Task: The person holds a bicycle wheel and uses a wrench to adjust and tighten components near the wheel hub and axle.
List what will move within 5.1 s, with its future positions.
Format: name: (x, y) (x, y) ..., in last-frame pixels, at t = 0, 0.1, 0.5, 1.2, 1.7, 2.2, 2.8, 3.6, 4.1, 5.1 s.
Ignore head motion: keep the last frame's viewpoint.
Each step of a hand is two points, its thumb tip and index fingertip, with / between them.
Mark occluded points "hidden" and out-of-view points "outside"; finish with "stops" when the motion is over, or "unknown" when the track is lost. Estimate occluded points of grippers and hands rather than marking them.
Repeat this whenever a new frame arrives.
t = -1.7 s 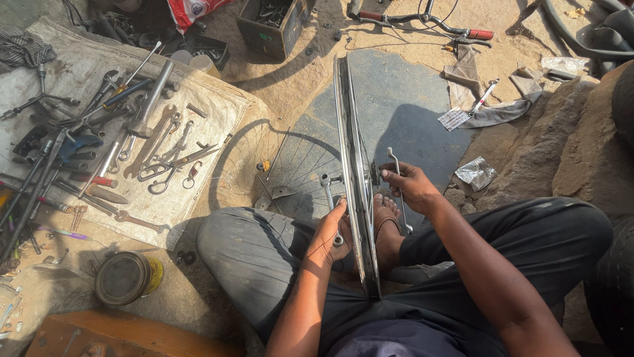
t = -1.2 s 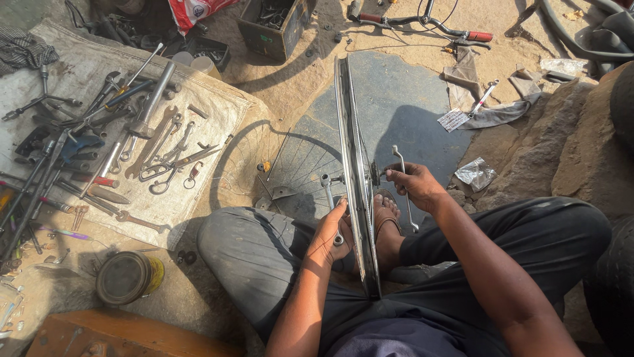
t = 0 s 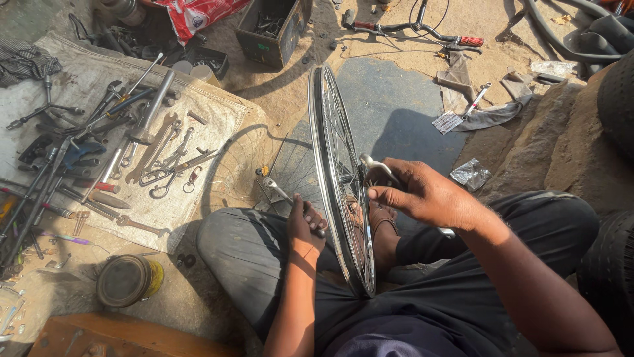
long offset ring spanner: (406, 193) (395, 200) (359, 250) (378, 194) (420, 214) (412, 222) stops
short silver ring spanner: (294, 205) (286, 209) (293, 251) (151, 263) (171, 259) (173, 265) (151, 228) (317, 210) (318, 206) (323, 210)
left hand: (298, 199)/(308, 207) (284, 202)/(299, 210) (300, 251)/(317, 248) (174, 252)/(181, 249) (188, 257)/(186, 260) (191, 265)/(185, 282) (167, 226)/(167, 224) (316, 197)/(325, 202) (316, 195)/(328, 199) (321, 195)/(334, 199)
right hand: (370, 196)/(365, 185) (367, 217)/(364, 198) (339, 280)/(305, 248) (373, 202)/(361, 179) (396, 186)/(393, 192) (395, 192)/(389, 195) (396, 191)/(392, 193) (396, 189)/(393, 184) stops

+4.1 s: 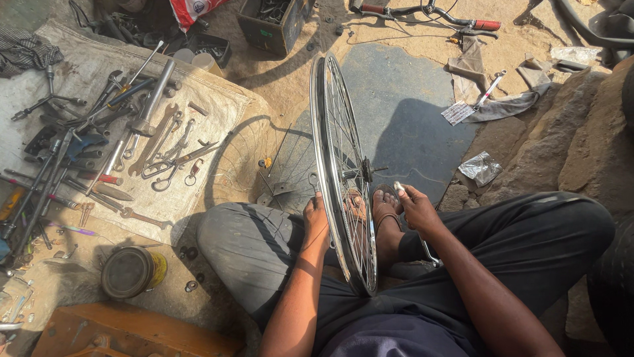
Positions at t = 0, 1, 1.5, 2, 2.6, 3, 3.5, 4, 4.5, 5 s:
spoked bicycle wheel: (345, 175) (345, 175) (345, 175) (345, 175) (352, 171) (355, 169) (360, 172) (367, 167) (349, 171) (346, 175)
long offset ring spanner: (417, 224) (417, 225) (416, 224) (416, 225) (417, 224) (416, 224) (407, 207) (402, 206) (384, 189) (388, 215)
short silver ring spanner: (320, 206) (325, 210) (323, 209) (322, 205) (319, 205) (327, 208) (336, 209) (335, 202) (326, 208) (323, 207)
left hand: (319, 195)/(331, 199) (324, 195)/(337, 199) (319, 193)/(330, 200) (320, 191)/(331, 197) (320, 192)/(334, 197) (327, 189)/(333, 202) (335, 194)/(342, 206) (335, 193)/(351, 197) (332, 192)/(350, 198) (330, 194)/(346, 202)
right hand: (400, 192)/(396, 185) (399, 194)/(396, 188) (397, 194)/(396, 189) (397, 194)/(395, 190) (398, 193)/(394, 189) (398, 193)/(396, 188) (392, 177)/(393, 183) (388, 174)/(384, 182) (376, 177)/(378, 176) (374, 178)/(373, 190)

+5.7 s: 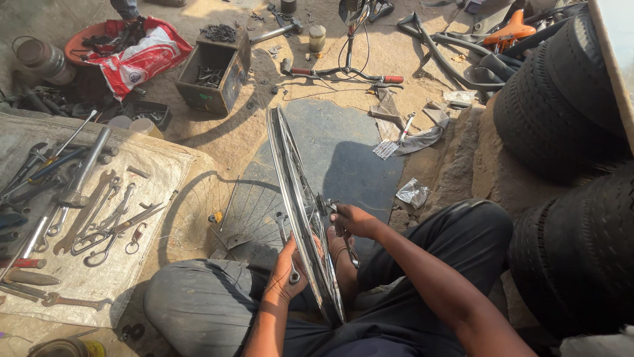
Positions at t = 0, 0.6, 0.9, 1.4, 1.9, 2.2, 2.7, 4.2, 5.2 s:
spoked bicycle wheel: (306, 214) (245, 219) (198, 257) (204, 260) (226, 257) (226, 259) (233, 258) (240, 238) (292, 221)
long offset ring spanner: (346, 238) (338, 275) (338, 204) (339, 297) (346, 273) (345, 195) (350, 252) (351, 234) hidden
short silver ring spanner: (287, 247) (251, 268) (233, 304) (236, 316) (248, 313) (249, 310) (250, 306) (252, 291) (280, 257)
left hand: (293, 234)/(311, 235) (258, 267)/(290, 249) (241, 310)/(284, 290) (253, 332)/(287, 299) (264, 332)/(296, 301) (265, 334)/(297, 303) (269, 335)/(300, 306) (264, 290)/(295, 272) (288, 241)/(311, 240)
right hand: (332, 217)/(336, 224) (325, 233)/(324, 253) (333, 252)/(322, 242) (325, 274)/(323, 272) (341, 284)/(329, 263) (357, 252)/(338, 240) (355, 264)/(342, 255) (344, 238)/(346, 233) (320, 199)/(329, 207)

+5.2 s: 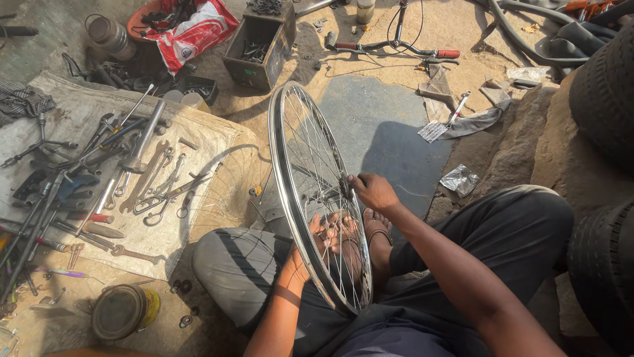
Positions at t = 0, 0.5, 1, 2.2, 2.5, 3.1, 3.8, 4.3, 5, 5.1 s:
right hand: (349, 177)/(359, 185) (350, 179)/(355, 186) (350, 183)/(352, 184) (350, 180)/(350, 181) (349, 183)/(353, 183) stops

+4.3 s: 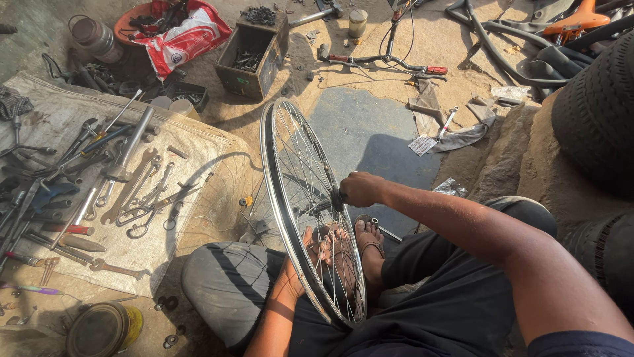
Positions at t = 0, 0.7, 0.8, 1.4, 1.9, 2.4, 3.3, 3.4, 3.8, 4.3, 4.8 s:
long offset ring spanner: (388, 233) (388, 233) (388, 233) (388, 233) (386, 226) (387, 229) (360, 217) (364, 214) (364, 235) (353, 202) (327, 176)
left hand: (308, 226)/(329, 234) (306, 227)/(327, 232) (306, 227)/(328, 228) (306, 228)/(329, 228) (304, 224)/(324, 225) (302, 222)/(321, 225) (303, 223)/(323, 226) (302, 224)/(322, 227) (301, 225)/(321, 229) (301, 227)/(321, 230) (299, 229)/(315, 233)
right hand: (344, 200)/(350, 199) (348, 196)/(345, 197) (345, 197)/(343, 194) (353, 202)/(355, 189) (384, 234)/(384, 225) (384, 227)/(385, 223) (345, 192)/(343, 180) (351, 189)/(350, 178) (341, 196)/(337, 201) (345, 207)/(345, 201) (334, 183)/(330, 170)

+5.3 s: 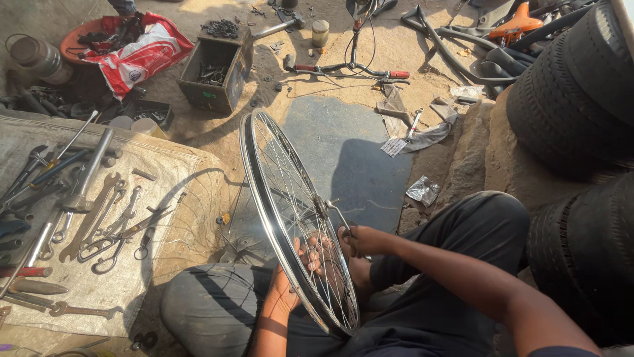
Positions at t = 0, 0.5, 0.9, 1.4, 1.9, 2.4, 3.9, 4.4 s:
long offset ring spanner: (343, 220) (312, 169) (354, 220) (349, 226) (341, 218) (328, 183) (356, 232) (358, 232)
right hand: (344, 238)/(344, 239) (322, 173)/(313, 167) (363, 234)/(361, 214) (354, 238)/(352, 217) (343, 229)/(345, 228) (326, 172)/(321, 165) (375, 263)/(381, 252) (336, 209)/(337, 211)

